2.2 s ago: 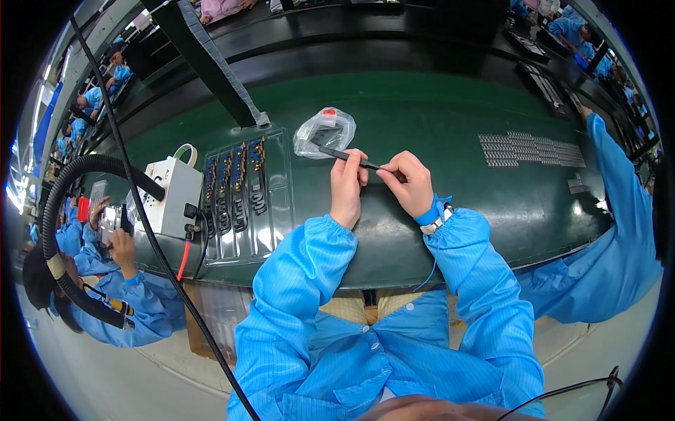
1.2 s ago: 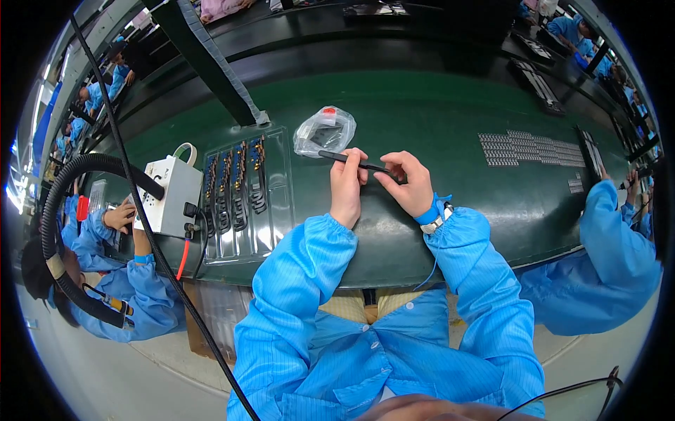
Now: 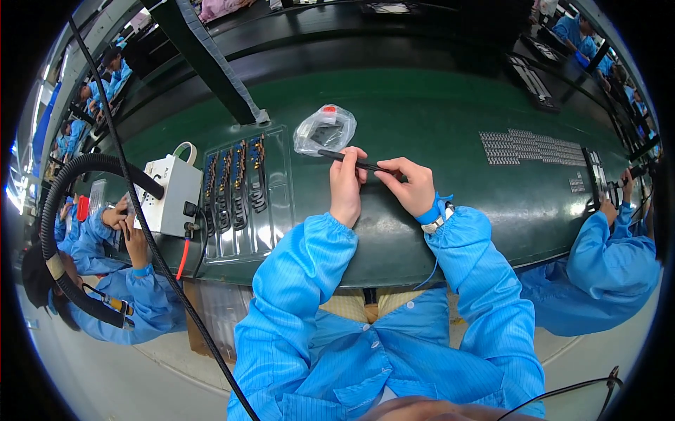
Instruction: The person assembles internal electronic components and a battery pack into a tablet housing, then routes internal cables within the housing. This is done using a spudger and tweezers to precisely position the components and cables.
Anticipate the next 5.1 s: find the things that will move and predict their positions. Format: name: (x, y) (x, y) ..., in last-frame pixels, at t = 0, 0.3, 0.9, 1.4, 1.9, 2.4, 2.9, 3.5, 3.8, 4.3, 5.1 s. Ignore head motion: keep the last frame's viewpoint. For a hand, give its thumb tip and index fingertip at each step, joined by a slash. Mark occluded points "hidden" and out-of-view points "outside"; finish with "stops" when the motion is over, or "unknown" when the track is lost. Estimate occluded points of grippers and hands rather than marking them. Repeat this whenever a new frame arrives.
black tweezers: (360, 164) (357, 164) (409, 124) (344, 106) (352, 119) (348, 130) (345, 129) (377, 132) (265, 247) (169, 313) (289, 270)
left hand: (350, 148)/(362, 156) (356, 149)/(365, 157) (360, 161)/(337, 136) (354, 158)/(345, 144) (355, 162)/(349, 143) (354, 162)/(348, 143) (354, 163)/(347, 143) (350, 155)/(339, 137) (247, 252)/(258, 227) (157, 320)/(158, 300) (186, 312)/(183, 293)
right hand: (381, 173)/(383, 164) (380, 174)/(381, 162) (401, 143)/(402, 136) (343, 121)/(340, 112) (339, 129)/(336, 121) (337, 134)/(332, 125) (339, 136)/(335, 127) (371, 131)/(365, 124) (276, 244)/(251, 244) (174, 306)/(168, 309) (266, 273)/(261, 267)

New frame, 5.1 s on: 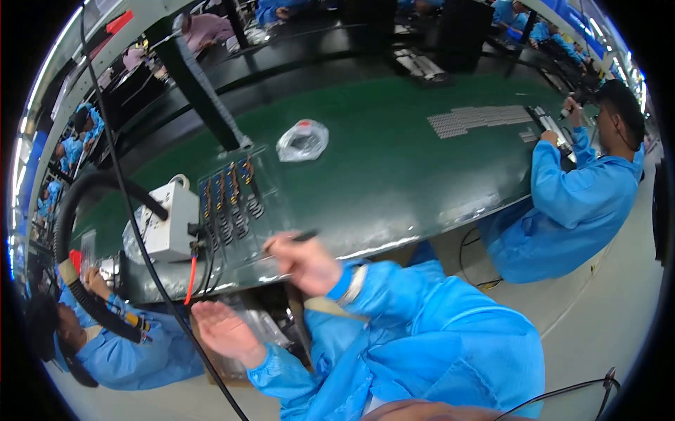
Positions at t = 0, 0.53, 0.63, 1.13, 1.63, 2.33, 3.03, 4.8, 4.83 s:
black tweezers: (293, 240) (456, 122) (465, 122) (469, 124) (469, 117) (457, 120) (427, 143) (372, 157) (372, 157)
open tablet housing with silver battery: (420, 65) (420, 65) (420, 65) (415, 60) (413, 63) (390, 182) (369, 191) (351, 198) (351, 198)
black foam pad: hidden (428, 78) (428, 78) (421, 75) (425, 82) (383, 199) (376, 200) hidden hidden
left hand: (201, 321)/(194, 304) (407, 109)/(412, 107) (408, 98)/(411, 98) (409, 73)/(392, 78) (402, 78)/(383, 76) (336, 175)/(340, 162) (354, 246)/(321, 217) (342, 185)/(337, 162) (342, 185)/(336, 161)
right hand: (275, 246)/(269, 244) (446, 115)/(447, 112) (453, 115)/(454, 112) (461, 117)/(463, 114) (455, 109)/(457, 106) (448, 117)/(444, 112) (422, 147)/(415, 142) (362, 165)/(358, 160) (361, 166)/(358, 161)

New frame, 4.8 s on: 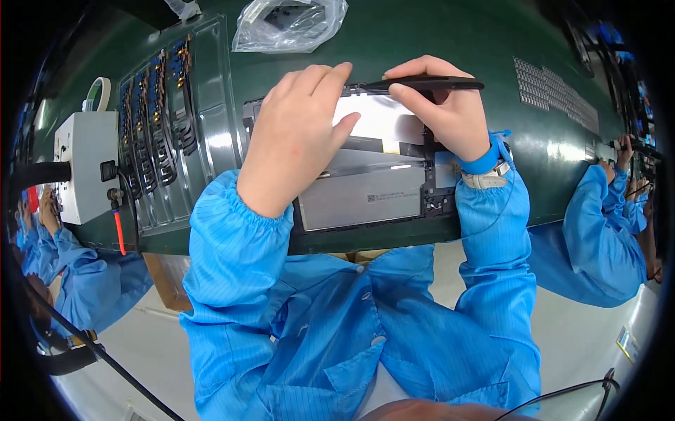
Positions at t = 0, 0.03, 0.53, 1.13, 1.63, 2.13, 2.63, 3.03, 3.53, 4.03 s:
black tweezers: (422, 84) (421, 84) (422, 85) (424, 84) (469, 76) (494, 60) (495, 64) (509, 68) (423, 204) (420, 268)
thin black flex cable: hidden hidden hidden hidden hidden hidden hidden (152, 94) (344, 237) (375, 250)
left hand: (346, 113)/(349, 69) (346, 113)/(348, 68) (346, 114)/(349, 72) (347, 115)/(349, 73) (322, 122)/(313, 87) (297, 227)/(256, 202) (181, 78)/(174, 72) (154, 90)/(143, 89) (303, 272)/(320, 278) (350, 274)/(362, 276)
right hand: (396, 91)/(392, 76) (396, 92)/(391, 77) (396, 92)/(391, 79) (399, 91)/(393, 78) (438, 72)/(428, 67) (475, 53)/(471, 48) (476, 54)/(472, 48) (492, 52)/(486, 44) (375, 224)/(333, 216) (374, 267)/(363, 246)

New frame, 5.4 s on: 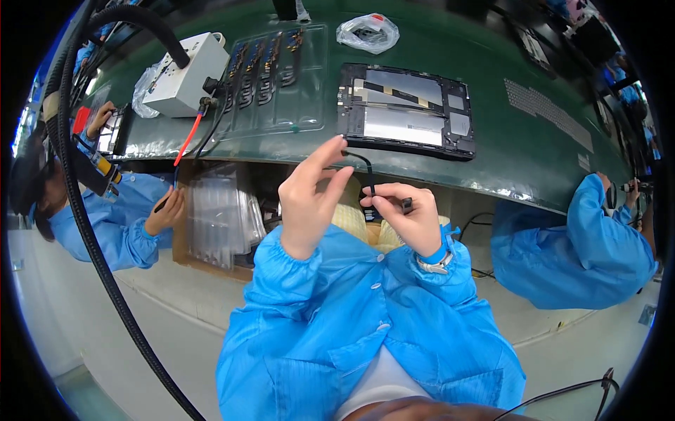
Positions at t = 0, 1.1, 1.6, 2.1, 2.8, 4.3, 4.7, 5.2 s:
black tweezers: (405, 204) (413, 211) (493, 166) (415, 102) (408, 109) (472, 96) (471, 95) (432, 87)
thin black flex cable: (367, 168) (376, 161) (441, 139) (408, 75) (408, 78) (446, 87) (448, 91) hidden
left hand: (342, 167)/(337, 145) (363, 157)/(362, 146) (289, 137)/(292, 128) (394, 87)/(398, 59) (396, 90)/(406, 60) (399, 94)/(404, 91) (412, 99)/(413, 97) (399, 181)/(415, 164)
right hand: (376, 201)/(368, 188) (380, 176)/(384, 160) (459, 144)/(460, 132) (426, 91)/(418, 76) (422, 104)/(414, 85) (464, 98)/(466, 88) (462, 98)/(465, 89) (447, 89)/(429, 71)

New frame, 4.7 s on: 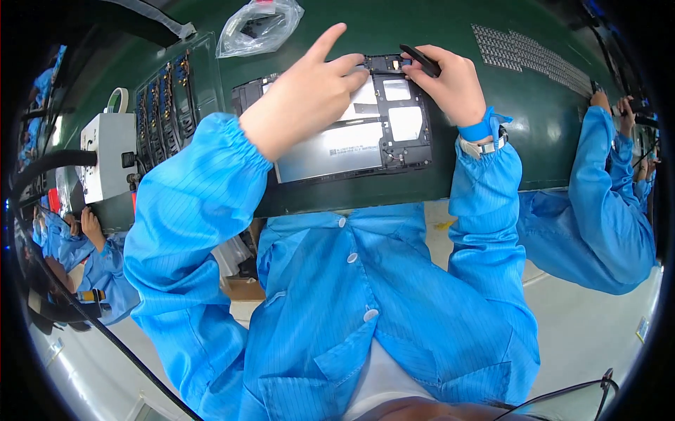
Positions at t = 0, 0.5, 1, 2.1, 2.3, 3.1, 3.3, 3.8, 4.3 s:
black tweezers: (421, 60) (356, 72) (322, 78) (412, 88) (444, 95) (462, 120) (462, 130) (371, 4) outside
open tablet housing with silver battery: (335, 119) (329, 117) (329, 128) (432, 221) (351, 133) (327, 120) (326, 120) outside outside
black foam pad: hidden hidden hidden (245, 187) (245, 187) (245, 187) (297, 144) outside outside
left hand: (333, 95)/(336, 89) (329, 222)/(347, 193) (316, 184)/(340, 177) (382, 262)/(426, 271) (397, 224)/(394, 199) (268, 201)/(242, 176) (273, 191)/(252, 171) (248, 181)/(237, 163) (250, 195)/(250, 175)
right hand: (409, 68)/(411, 52) (379, 67)/(346, 50) (355, 77)/(338, 67) (460, 146)/(404, 104) (415, 89)/(392, 46) (437, 121)/(440, 100) (441, 132)/(442, 110) outside outside

